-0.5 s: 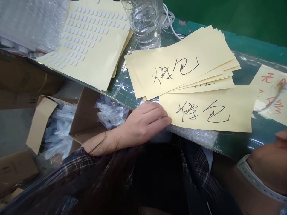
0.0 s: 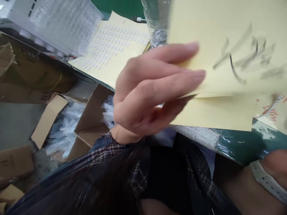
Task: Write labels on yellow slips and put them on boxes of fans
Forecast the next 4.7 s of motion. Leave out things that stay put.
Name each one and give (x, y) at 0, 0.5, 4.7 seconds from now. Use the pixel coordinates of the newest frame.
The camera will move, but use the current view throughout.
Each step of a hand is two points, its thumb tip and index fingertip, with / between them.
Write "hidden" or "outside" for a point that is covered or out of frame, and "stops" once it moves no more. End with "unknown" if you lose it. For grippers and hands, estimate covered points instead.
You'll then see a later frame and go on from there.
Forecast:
yellow label slip: (233, 51) (186, 71) (186, 71)
yellow label slip: (213, 113) (202, 107) (214, 122)
left hand: (191, 112)/(189, 106) (174, 123)/(171, 114) (175, 160)/(176, 157)

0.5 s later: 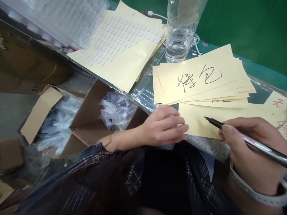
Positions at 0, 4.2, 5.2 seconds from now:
black marker pen: (247, 141) hidden outside
stack of yellow slips: (202, 85) (202, 85) (209, 92)
yellow label slip: (200, 76) (200, 76) (202, 90)
yellow label slip: (220, 119) (229, 135) (229, 135)
left hand: (185, 132)/(184, 123) (176, 164)/(177, 161) (187, 103)/(188, 69)

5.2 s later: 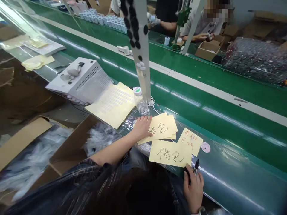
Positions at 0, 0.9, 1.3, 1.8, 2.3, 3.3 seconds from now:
black marker pen: (196, 169) (201, 170) (203, 179) outside hidden hidden
stack of yellow slips: (159, 129) (164, 125) (170, 125) (186, 164) (200, 179) (200, 179)
yellow label slip: (158, 127) (164, 124) (170, 124) (186, 163) (201, 177) (201, 177)
left hand: (151, 134)/(151, 117) (155, 119)/(159, 117) (160, 115)/(162, 114) (186, 151)/(185, 149) outside unknown
right hand: (184, 173)/(184, 166) (196, 179)/(190, 170) (195, 182)/(192, 173) outside unknown

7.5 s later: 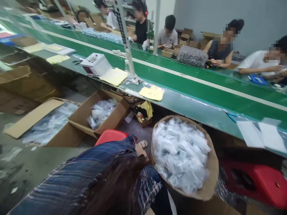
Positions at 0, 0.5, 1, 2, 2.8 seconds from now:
stack of yellow slips: (151, 94) (151, 93) (149, 91) (164, 122) (158, 82)
yellow label slip: (151, 93) (151, 93) (149, 92) (163, 131) (174, 137)

